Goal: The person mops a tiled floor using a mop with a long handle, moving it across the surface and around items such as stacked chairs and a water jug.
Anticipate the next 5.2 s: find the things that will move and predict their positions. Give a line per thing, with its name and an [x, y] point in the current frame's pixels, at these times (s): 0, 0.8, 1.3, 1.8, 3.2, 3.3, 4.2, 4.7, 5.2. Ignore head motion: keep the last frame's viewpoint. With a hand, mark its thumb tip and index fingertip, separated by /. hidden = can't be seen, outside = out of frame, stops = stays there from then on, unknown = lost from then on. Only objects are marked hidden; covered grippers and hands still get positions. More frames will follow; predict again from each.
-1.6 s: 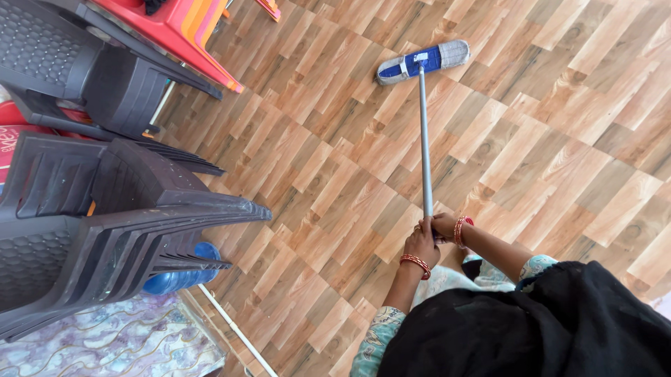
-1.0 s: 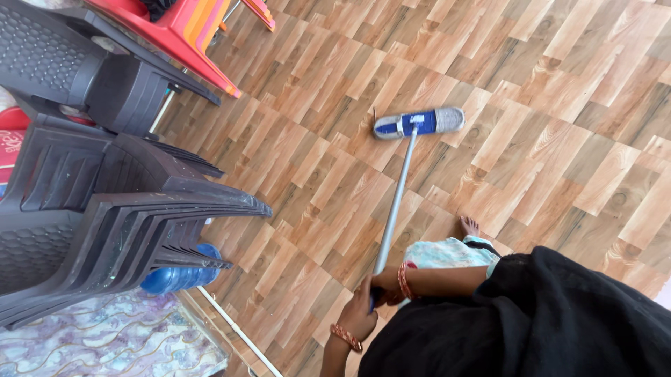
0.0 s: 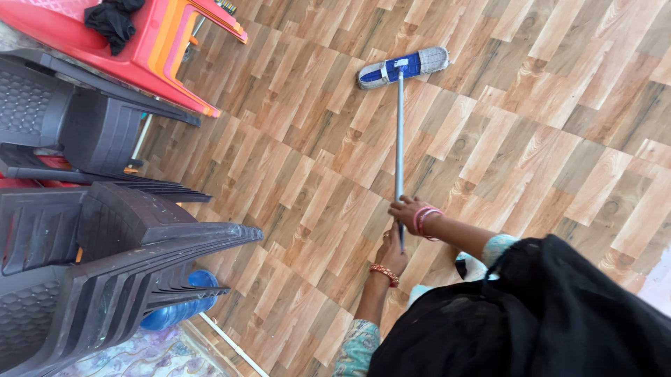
blue and grey flat mop with long handle: [399, 147] [389, 261] [423, 167] [444, 147] [476, 150] [482, 149] [440, 244] [499, 149] [522, 164]
left hand: [404, 248]/[394, 218] outside/[358, 355] [404, 273]/[405, 253] [430, 254]/[436, 241] [448, 261]/[456, 252] [454, 265]/[462, 254] [365, 357]/[377, 346] [432, 244]/[442, 239] [482, 277]/[485, 255]
right hand: [406, 225]/[390, 212] [363, 340]/[364, 327] [404, 251]/[396, 238] [433, 237]/[420, 214] [449, 246]/[440, 217] [456, 247]/[448, 219] [383, 311]/[384, 298] [455, 220]/[455, 197] [488, 226]/[482, 234]

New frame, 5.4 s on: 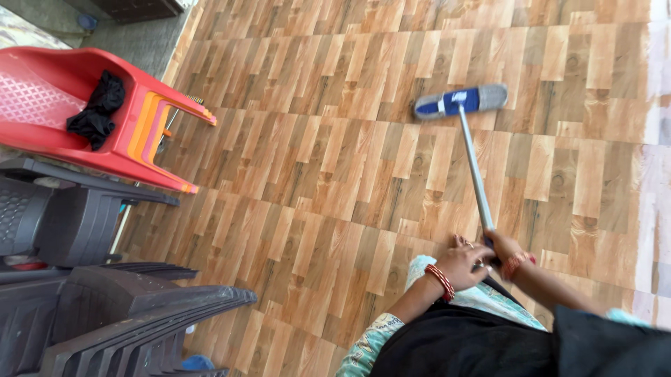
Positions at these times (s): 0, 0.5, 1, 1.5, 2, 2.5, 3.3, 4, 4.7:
blue and grey flat mop with long handle: [473, 162] [481, 172] [476, 109] [508, 146] [468, 133] [428, 98] [367, 96] [392, 131] [327, 116]
left hand: [488, 269]/[490, 254] [527, 270]/[522, 268] [487, 190]/[488, 179] [558, 204]/[578, 190] [519, 191]/[526, 177] [491, 145]/[483, 130] [424, 125]/[415, 113] [459, 154]/[449, 144] [385, 152]/[382, 133]
right hand: [486, 227]/[483, 236] [512, 256]/[506, 264] [486, 178]/[492, 178] [597, 226]/[595, 220] [544, 205]/[543, 193] [494, 147]/[492, 144] [425, 120]/[422, 120] [472, 160]/[469, 156] [381, 151]/[383, 147]

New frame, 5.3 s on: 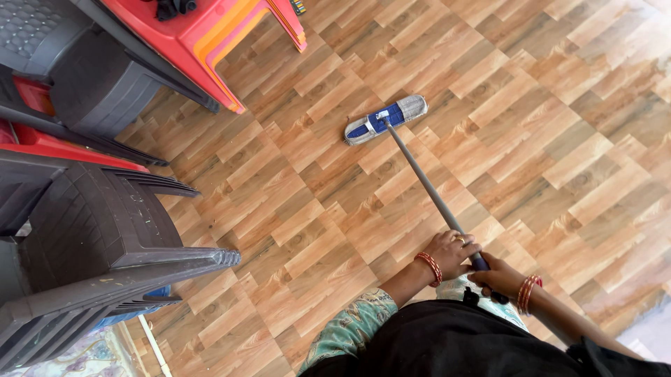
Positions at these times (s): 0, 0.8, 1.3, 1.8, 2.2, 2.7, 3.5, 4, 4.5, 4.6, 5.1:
blue and grey flat mop with long handle: [423, 178] [392, 89] [382, 86] [361, 33] [350, 18] [359, 32] outside [403, 45] [437, 106] [437, 98] [441, 24]
left hand: [473, 270]/[479, 249] [418, 155]/[407, 146] [414, 158]/[394, 149] [392, 103]/[370, 96] [376, 88]/[358, 87] [376, 117]/[359, 109] [395, 84]/[382, 72] [422, 138]/[406, 122] [449, 218]/[431, 198] [447, 212]/[429, 193] [453, 117]/[438, 104]
right hand: [469, 278]/[470, 263] [405, 141]/[405, 151] [387, 152]/[394, 167] [371, 92]/[374, 107] [366, 69]/[370, 76] [370, 106]/[366, 108] [389, 76]/[381, 71] [416, 125]/[408, 118] [445, 203]/[436, 199] [442, 195]/[434, 192] [446, 109]/[439, 104]

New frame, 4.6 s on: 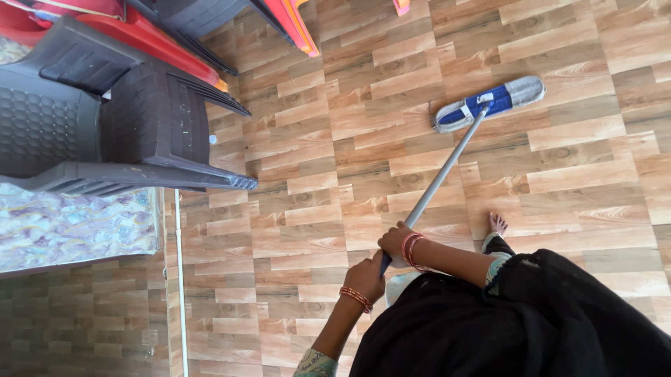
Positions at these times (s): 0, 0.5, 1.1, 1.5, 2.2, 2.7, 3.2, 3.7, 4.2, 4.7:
blue and grey flat mop with long handle: [447, 168] [515, 81] [493, 149] [473, 193] [612, 82] [582, 143] [550, 204] outside outside [563, 236]
left hand: [381, 277]/[379, 250] [459, 189]/[456, 167] [413, 242]/[417, 219] [376, 297]/[375, 264] [518, 177]/[523, 153] [471, 221]/[479, 198] [427, 284]/[430, 252] [550, 203]/[561, 175] [531, 221]/[544, 198] [418, 261]/[434, 236]
right hand: [392, 258]/[389, 249] [462, 175]/[460, 166] [423, 227]/[425, 217] [385, 281]/[388, 270] [521, 162]/[524, 154] [477, 208]/[481, 198] [429, 265]/[434, 252] [555, 188]/[561, 174] [541, 206]/[549, 196] [421, 252]/[436, 242]

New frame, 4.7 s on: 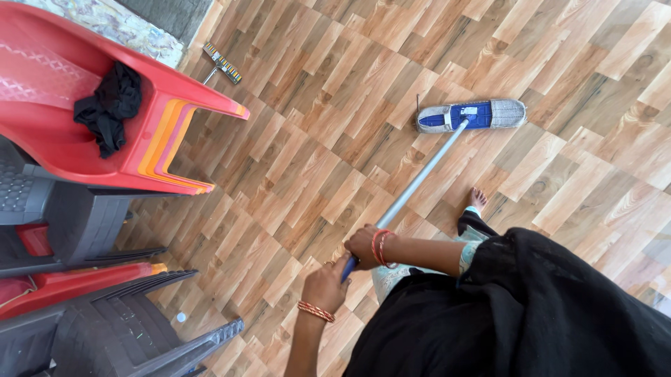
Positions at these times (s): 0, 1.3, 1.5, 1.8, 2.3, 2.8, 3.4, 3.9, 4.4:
blue and grey flat mop with long handle: [420, 179] [502, 97] [469, 157] [464, 181] [554, 83] [604, 93] [576, 255] [594, 267] outside
left hand: [350, 281]/[346, 253] [429, 199]/[430, 177] [386, 256]/[389, 230] [379, 286]/[377, 259] [460, 185]/[463, 164] [544, 196]/[556, 175] [561, 367]/[598, 367] [562, 356]/[594, 352] outside
right hand: [353, 271]/[358, 254] [429, 187]/[432, 172] [391, 242]/[395, 227] [382, 276]/[387, 261] [480, 182]/[483, 157] [557, 177]/[562, 174] [564, 375]/[574, 360] [575, 366]/[576, 350] outside

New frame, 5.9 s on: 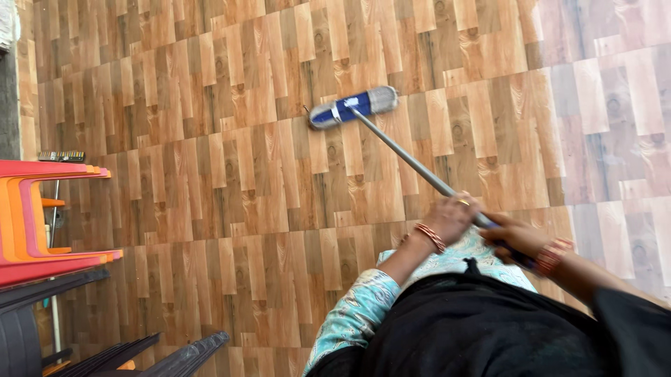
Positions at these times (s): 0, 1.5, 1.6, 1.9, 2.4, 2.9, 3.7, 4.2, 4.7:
blue and grey flat mop with long handle: [412, 162] [441, 170] [435, 172] [440, 220] [428, 286] [425, 198] [427, 294] [426, 222] [435, 207]
left hand: [472, 218]/[477, 206] [476, 257]/[472, 235] [495, 271]/[480, 243] [504, 321]/[501, 293] outside [472, 287]/[474, 277] outside [455, 331]/[457, 320] [468, 313]/[464, 298]
right hand: [480, 229]/[473, 215] [476, 224]/[476, 225] [467, 226]/[469, 232] [456, 277]/[460, 282] [432, 358]/[434, 354] [441, 275]/[440, 273] [423, 357]/[417, 354] [437, 314]/[433, 309] [434, 284]/[433, 295]

